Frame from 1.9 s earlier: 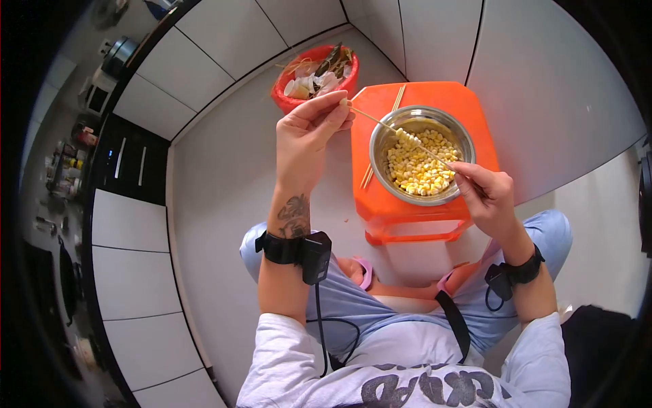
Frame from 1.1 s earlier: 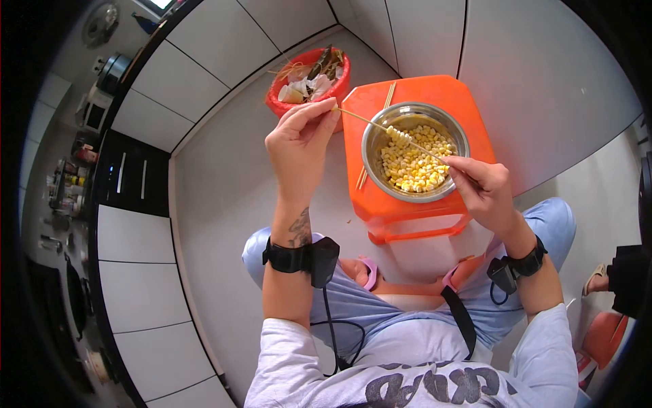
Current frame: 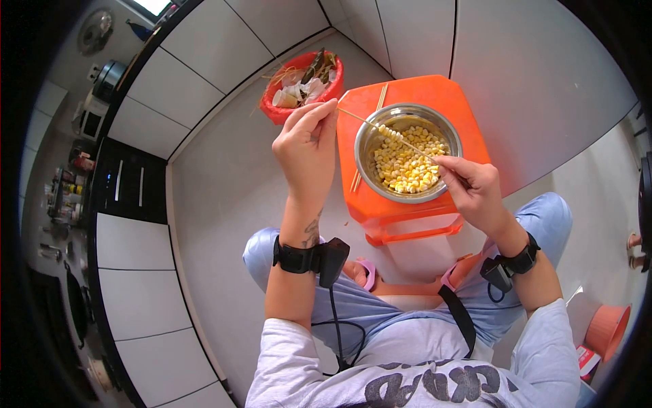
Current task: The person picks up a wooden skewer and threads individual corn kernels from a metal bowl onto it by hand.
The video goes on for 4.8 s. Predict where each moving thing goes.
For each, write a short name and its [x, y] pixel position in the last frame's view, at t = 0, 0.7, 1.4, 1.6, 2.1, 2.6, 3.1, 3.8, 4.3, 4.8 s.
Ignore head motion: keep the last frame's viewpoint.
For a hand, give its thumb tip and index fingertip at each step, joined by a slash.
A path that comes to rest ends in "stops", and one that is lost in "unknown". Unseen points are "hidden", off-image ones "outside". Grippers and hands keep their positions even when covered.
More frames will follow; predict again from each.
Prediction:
wooden skewer with corn kernels: [387, 132] [388, 128] [387, 138] [402, 108] [400, 115] [402, 113] [384, 124] stops
left hand: [334, 112]/[332, 102] [324, 99]/[332, 96] [364, 128]/[369, 125] [381, 125]/[386, 122] [371, 153]/[378, 149] [375, 136]/[380, 128] [323, 97]/[319, 84] [327, 99]/[319, 91] [325, 95]/[325, 86] [320, 102]/[333, 95]
right hand: [444, 171]/[437, 158] [445, 169]/[436, 155] [445, 175]/[436, 163] [452, 158]/[444, 148] [448, 156]/[443, 148] [448, 157]/[443, 149] [440, 166]/[433, 155] [441, 168]/[433, 157] stops

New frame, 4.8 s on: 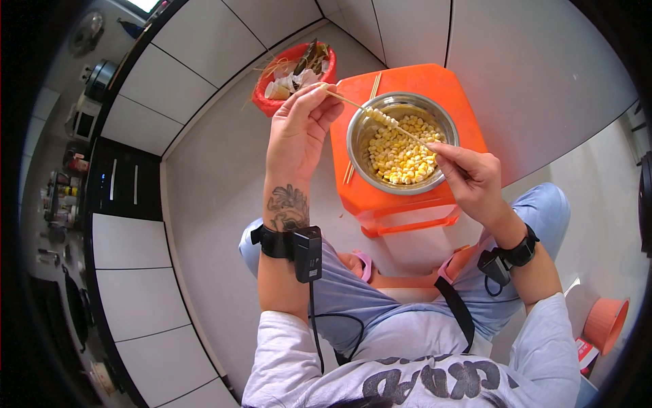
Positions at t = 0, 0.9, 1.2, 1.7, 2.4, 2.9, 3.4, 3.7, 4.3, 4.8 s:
wooden skewer with corn kernels: [380, 116] [395, 91] [384, 96] [408, 97] [377, 112] [376, 112] [381, 113] [380, 108] [386, 112] [396, 93]
left hand: [309, 92]/[323, 85] [378, 130]/[383, 122] [373, 127]/[377, 123] [362, 109]/[364, 102] [312, 96]/[315, 86] [314, 98]/[313, 89] [320, 98]/[314, 89] [306, 89]/[314, 82] [352, 105]/[358, 101] [369, 135]/[377, 127]
right hand: [441, 159]/[432, 144] [445, 141]/[439, 132] [442, 144]/[438, 132] [449, 148]/[446, 135] [432, 156]/[427, 143] [430, 157]/[424, 144] [432, 157]/[427, 144] [433, 156]/[428, 143] [435, 158]/[429, 145] [445, 141]/[441, 131]

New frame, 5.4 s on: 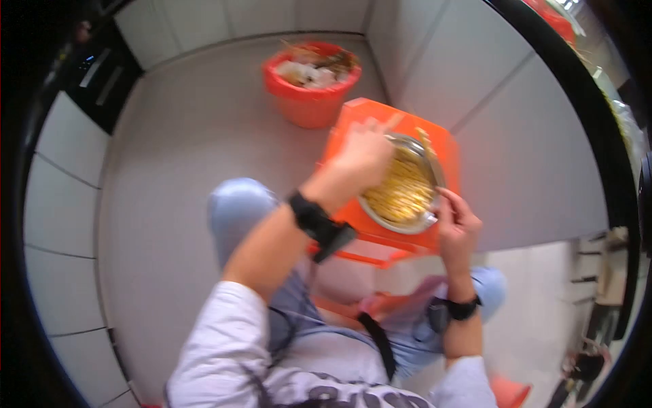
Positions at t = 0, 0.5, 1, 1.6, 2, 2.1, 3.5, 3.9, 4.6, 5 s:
wooden skewer with corn kernels: [426, 142] [432, 141] [416, 146] [406, 146] [408, 145] [408, 145] [417, 146] [432, 135] [427, 141] [426, 138]
left hand: [375, 164]/[377, 155] [394, 150]/[392, 143] [369, 95]/[378, 89] [373, 93]/[379, 85] [376, 98]/[379, 88] [376, 98]/[379, 88] [399, 136]/[412, 125] [393, 161]/[398, 160] [395, 166]/[393, 167] [390, 163]/[393, 161]
right hand: [445, 200]/[443, 191] [444, 199]/[442, 188] [436, 208]/[434, 194] [430, 207]/[431, 194] [433, 209]/[433, 195] [433, 208]/[433, 195] [436, 206]/[436, 195] [446, 197]/[444, 189] stops

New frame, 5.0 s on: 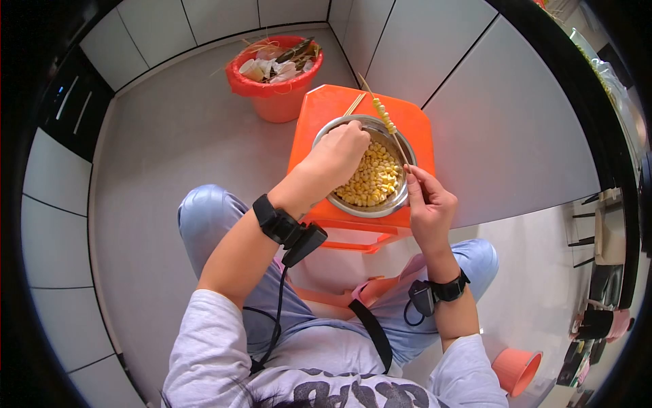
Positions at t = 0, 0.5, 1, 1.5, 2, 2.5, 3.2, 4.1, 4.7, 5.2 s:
wooden skewer with corn kernels: [385, 116] [385, 116] [382, 115] [374, 121] [373, 121] [374, 123] [386, 115] [395, 117] [386, 116] [386, 116]
left hand: [354, 147]/[357, 144] [363, 129]/[366, 124] [361, 118]/[361, 117] [332, 79]/[336, 65] [333, 82]/[335, 68] [334, 84]/[337, 73] [352, 110]/[362, 104] [349, 152]/[353, 151] [350, 163]/[360, 161] [360, 177]/[358, 173]

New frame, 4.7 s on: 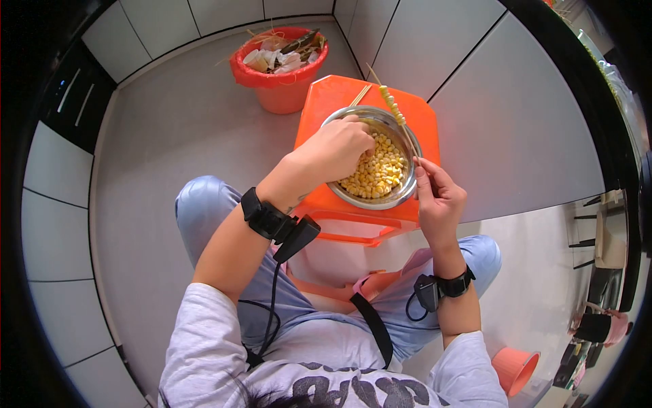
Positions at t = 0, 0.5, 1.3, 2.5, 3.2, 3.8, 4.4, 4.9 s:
wooden skewer with corn kernels: [393, 107] [392, 107] [379, 111] [379, 112] [380, 112] [382, 113] [382, 115] [402, 101]
left hand: [355, 154]/[365, 152] [365, 169]/[363, 164] [340, 65]/[349, 66] [343, 70]/[338, 62] [337, 61]/[346, 59] [345, 68]/[354, 66] [338, 69]/[351, 68] [377, 152]/[379, 141]
right hand: [418, 170]/[417, 161] [419, 171]/[417, 161] [412, 177]/[410, 165] [408, 178]/[407, 167] [410, 178]/[408, 167] [412, 180]/[409, 168] [414, 180]/[412, 168] [425, 172]/[423, 160]

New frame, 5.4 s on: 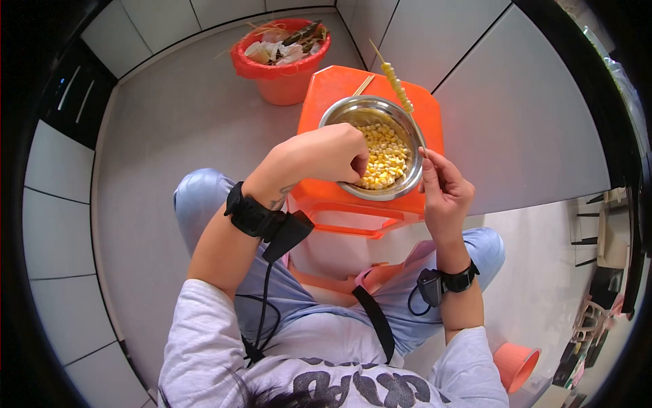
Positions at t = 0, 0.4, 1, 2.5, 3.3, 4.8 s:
wooden skewer with corn kernels: [398, 91] [398, 89] [392, 98] [380, 105] [379, 106] [403, 99]
left hand: [353, 177]/[354, 172] [364, 186]/[362, 181] [359, 187]/[366, 178] [340, 62]/[339, 54] [342, 76]/[350, 64] [370, 110]/[372, 115]
right hand: [425, 162]/[423, 151] [424, 163]/[422, 151] [420, 166]/[418, 155] [412, 172]/[411, 160] [411, 174]/[410, 162] [427, 168]/[425, 158]

